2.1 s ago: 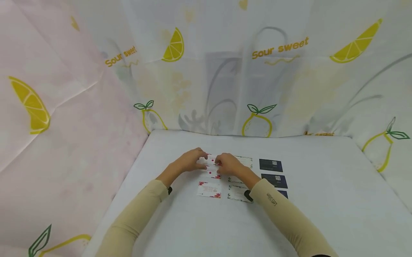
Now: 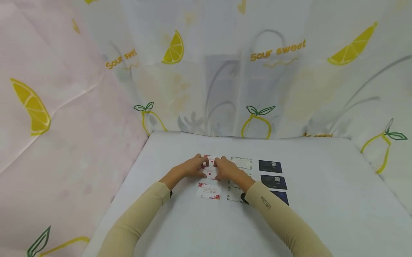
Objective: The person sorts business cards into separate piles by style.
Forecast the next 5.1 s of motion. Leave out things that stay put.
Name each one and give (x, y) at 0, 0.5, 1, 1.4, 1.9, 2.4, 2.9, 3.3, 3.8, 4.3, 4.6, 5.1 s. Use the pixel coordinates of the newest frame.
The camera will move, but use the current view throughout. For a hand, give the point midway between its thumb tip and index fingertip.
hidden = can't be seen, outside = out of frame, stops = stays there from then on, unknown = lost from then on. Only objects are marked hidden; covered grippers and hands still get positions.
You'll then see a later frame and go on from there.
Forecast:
white business card with red flowers: (210, 173) (210, 173) (210, 172) (209, 170) (210, 169) (209, 168) (209, 166) (209, 166) (211, 167) (211, 163) (211, 161) (212, 158)
left hand: (204, 172) (204, 171) (203, 172) (201, 170) (202, 169) (200, 168) (200, 167) (201, 166) (202, 167) (202, 163) (203, 161) (205, 158)
right hand: (211, 174) (211, 174) (209, 174) (210, 168) (212, 166) (210, 169) (210, 169) (210, 167) (212, 167) (212, 164) (212, 162) (214, 159)

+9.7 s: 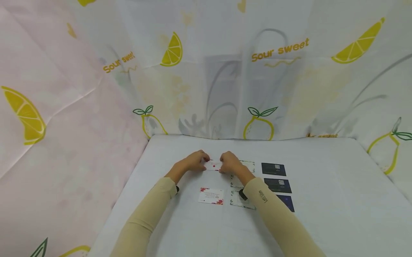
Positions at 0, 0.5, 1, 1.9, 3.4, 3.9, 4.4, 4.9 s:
left hand: (205, 165) (204, 165) (204, 165) (204, 166) (202, 172) (201, 187) (202, 191) (204, 193)
right hand: (217, 166) (216, 166) (217, 166) (217, 166) (218, 173) (210, 189) (208, 194) (210, 196)

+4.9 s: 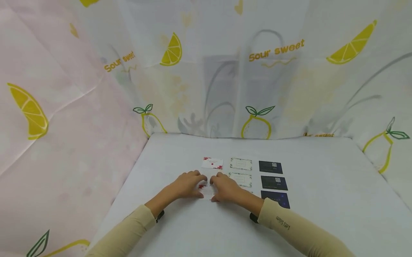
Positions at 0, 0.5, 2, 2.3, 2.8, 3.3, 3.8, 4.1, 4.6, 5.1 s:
white business card with red flowers and text: (208, 191) (209, 191) (210, 189) (211, 187) (210, 186) (208, 180) (210, 175) (211, 171) (212, 164) (213, 161)
left hand: (201, 190) (201, 192) (203, 190) (202, 187) (199, 185) (199, 181) (201, 177) (201, 172) (203, 164) (205, 161)
right hand: (207, 193) (209, 195) (212, 185) (213, 184) (211, 184) (209, 182) (211, 177) (212, 173) (214, 165) (214, 161)

